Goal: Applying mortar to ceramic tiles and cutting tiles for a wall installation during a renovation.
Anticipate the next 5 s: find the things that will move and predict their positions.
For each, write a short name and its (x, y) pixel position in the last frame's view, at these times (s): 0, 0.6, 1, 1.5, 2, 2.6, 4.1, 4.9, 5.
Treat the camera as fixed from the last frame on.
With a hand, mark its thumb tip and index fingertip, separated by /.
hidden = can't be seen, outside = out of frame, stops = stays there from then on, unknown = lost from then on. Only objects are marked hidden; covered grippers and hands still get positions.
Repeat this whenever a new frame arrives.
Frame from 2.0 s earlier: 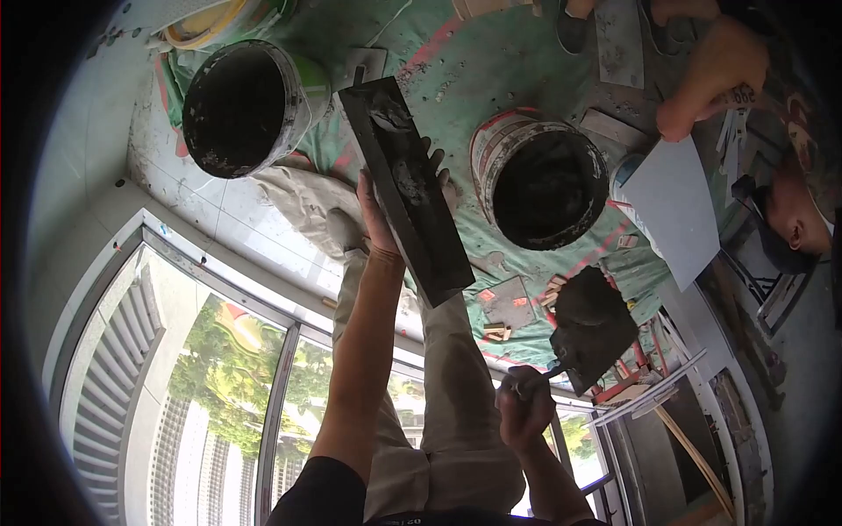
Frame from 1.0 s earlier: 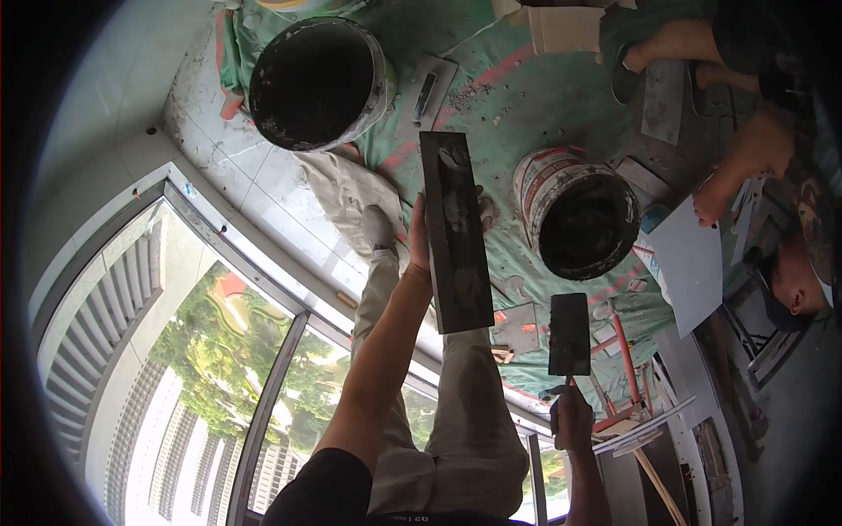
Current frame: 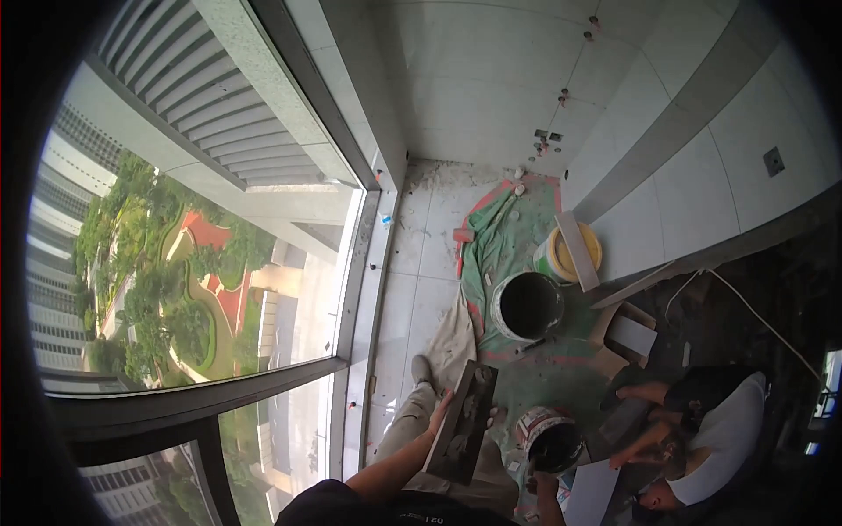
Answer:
narrow rectangular ceramic tile: (463, 421) (346, 277) (282, 112) outside outside (404, 95) hidden (463, 207) (479, 239)
left hand: (450, 388)/(491, 395) (315, 257)/(379, 243) (245, 109)/(305, 81) (211, 1)/outside (270, 2)/outside (382, 73)/(438, 73) unknown
right hand: (537, 467)/(534, 472) (496, 365)/(497, 367) (487, 254)/(489, 260) (490, 173)/(490, 182) (479, 238)/(484, 240) (476, 324)/(473, 330) (462, 254)/(469, 246) (444, 423)/(438, 423) (448, 439)/(441, 438)

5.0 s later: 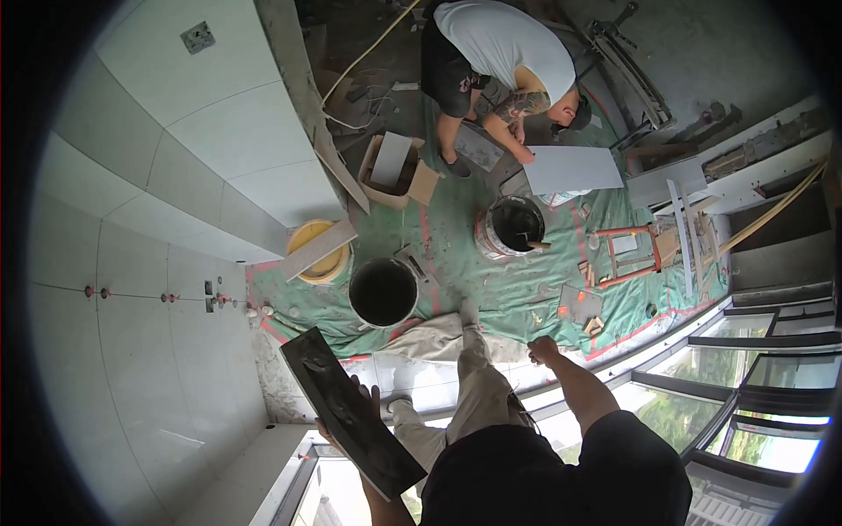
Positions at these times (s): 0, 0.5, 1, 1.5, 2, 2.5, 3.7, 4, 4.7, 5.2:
narrow rectangular ceramic tile: (351, 416) (474, 305) (484, 274) (480, 279) (444, 330) (431, 338) (437, 326) (431, 324) (431, 319) (420, 315)
flat trowel with wooden handle: (525, 239) (527, 226) (551, 207) (555, 213) (488, 277) (468, 290) (483, 307) (505, 376) (444, 220) (497, 350)
left hand: (316, 419)/(337, 379) (451, 297)/(473, 289) (461, 263)/(486, 254) (443, 276)/(477, 237) (401, 327)/(441, 279) (385, 336)/(424, 285) (394, 316)/(422, 276) (387, 317)/(423, 276) (393, 315)/(432, 264) (377, 312)/(407, 264)
right hand: (526, 341)/(527, 347) (537, 247)/(544, 248) (572, 249)/(570, 254) (587, 236)/(588, 239) (539, 239)/(563, 241) (532, 260)/(532, 232) (531, 267)/(550, 254) (551, 328)/(549, 306) (485, 194)/(484, 171) (530, 289)/(544, 281)

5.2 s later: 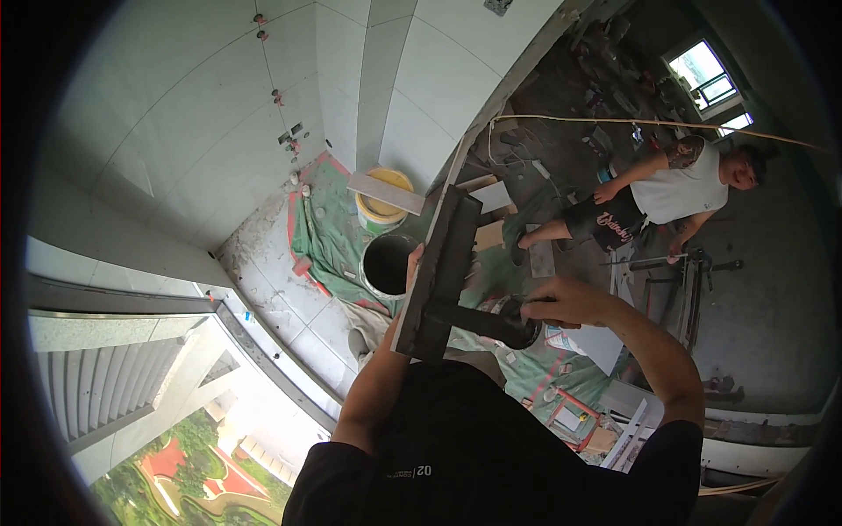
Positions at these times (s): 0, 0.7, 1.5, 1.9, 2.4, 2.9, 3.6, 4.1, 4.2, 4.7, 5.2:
narrow rectangular ceramic tile: (439, 274) (443, 231) (451, 238) (460, 252) (466, 263) (494, 277) (458, 305) (417, 321) (406, 314) (240, 320) hidden
flat trowel with wooden handle: (479, 322) (499, 299) (515, 225) (516, 213) (562, 200) (567, 203) (542, 342) (521, 303) (511, 318) hidden hidden
left hand: (421, 243)/(465, 240) (419, 198)/(471, 196) (413, 211)/(454, 205) (427, 226)/(472, 220) (442, 236)/(490, 234) (476, 250)/(518, 253) (443, 273)/(476, 280) (388, 297)/(424, 287) (366, 299)/(405, 287) (213, 318)/(241, 288) unknown
right hand: (527, 312)/(535, 322) (531, 346)/(537, 335) (528, 274)/(531, 278) (531, 269)/(544, 261) (573, 242)/(582, 255) (582, 240)/(594, 242) (545, 350)/(544, 360) (526, 311)/(525, 316) (501, 310)/(502, 314) (398, 312)/(400, 311) (222, 317)/(223, 311)

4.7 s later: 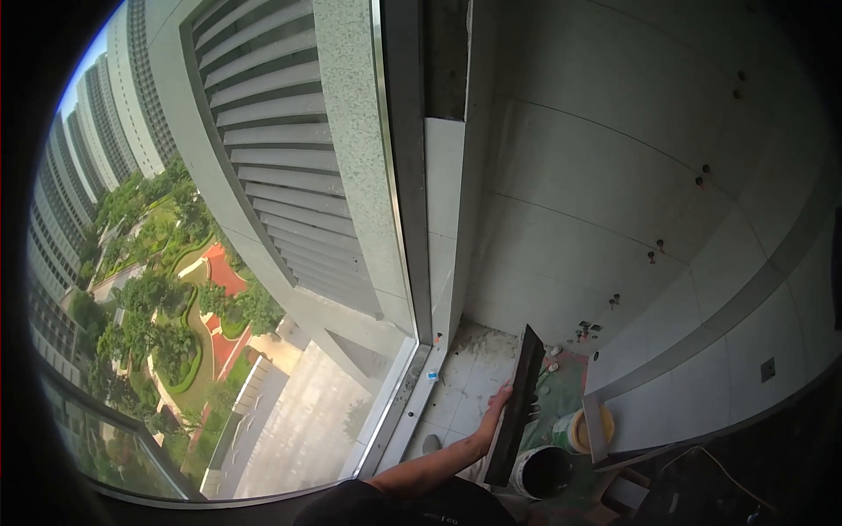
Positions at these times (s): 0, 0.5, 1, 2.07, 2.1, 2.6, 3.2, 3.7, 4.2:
narrow rectangular ceramic tile: (516, 406) (438, 145) (437, 61) (451, 28) (451, 28) (451, 30) (451, 28) (455, 28) (458, 27)
left hand: (511, 386)/(536, 394) (460, 171)/(425, 138) (468, 63)/(428, 35) (481, 26)/(446, 0) (481, 26)/(447, 0) (479, 27)/(451, 1) (482, 26)/outside (485, 23)/outside (489, 25)/outside
right hand: (534, 497)/(534, 497) (487, 378)/(489, 374) (462, 168)/(451, 170) (454, 116)/(442, 127) (454, 116)/(443, 127) (455, 115)/(443, 127) (454, 115)/(441, 126) (455, 117)/(444, 128) (480, 217)/(474, 227)

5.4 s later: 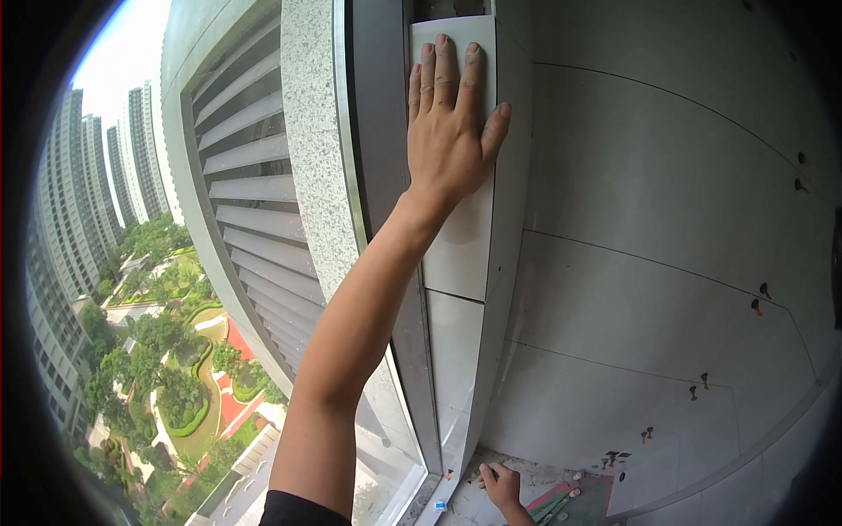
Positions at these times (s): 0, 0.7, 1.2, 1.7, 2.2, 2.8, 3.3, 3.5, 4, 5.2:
narrow rectangular ceramic tile: (454, 158) (456, 163) (464, 164) (467, 175) (479, 177) (469, 181) (464, 187) (468, 178) (458, 164) (466, 161)
left hand: (505, 108)/(471, 49) (500, 71)/(459, 15) (498, 83)/(479, 22) (501, 78)/(477, 15) (503, 85)/(478, 20) (504, 80)/(475, 18) (499, 86)/(473, 26) (510, 89)/(480, 28) (491, 199)/(453, 153) (495, 189)/(453, 144)
right hand: (480, 467)/(481, 475) (495, 502)/(494, 508) (413, 372)/(438, 365) (412, 226)/(422, 252) (392, 259)/(421, 273) (409, 254)/(435, 264) (502, 246)/(519, 266) (578, 262)/(576, 287) (473, 193)/(502, 222) (377, 31)/(400, 70)

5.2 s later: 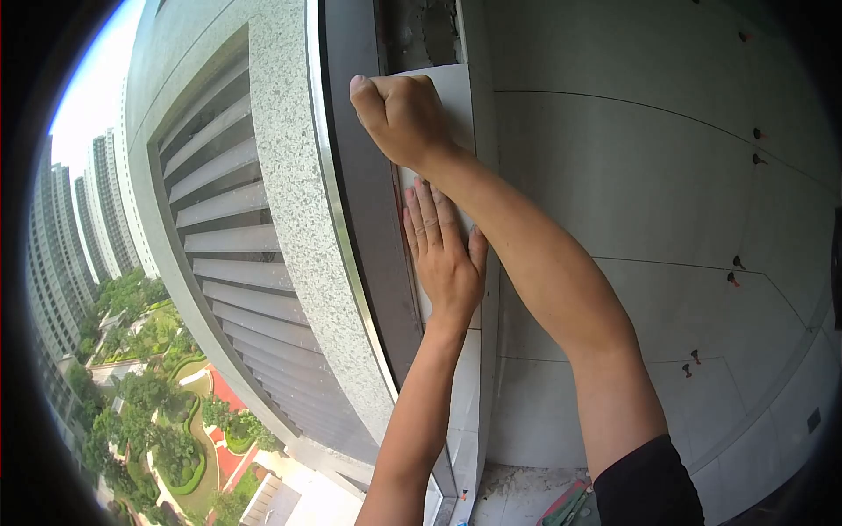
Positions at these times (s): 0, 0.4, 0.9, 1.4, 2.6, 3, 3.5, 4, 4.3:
narrow rectangular ceramic tile: (441, 200) (444, 200) (454, 200) (446, 200) (433, 206) (439, 239) (449, 289) hidden hidden
left hand: (472, 225)/(429, 187) (476, 224)/(432, 186) (479, 223)/(435, 187) (473, 215)/(430, 174) (467, 183)/(431, 136) unknown
right hand: (352, 85)/(373, 121) (441, 68)/(455, 81) (457, 107)/(473, 81) (455, 113)/(471, 79) (462, 146)/(461, 105) (466, 142)/(462, 100) (545, 381)/(551, 379) outside outside

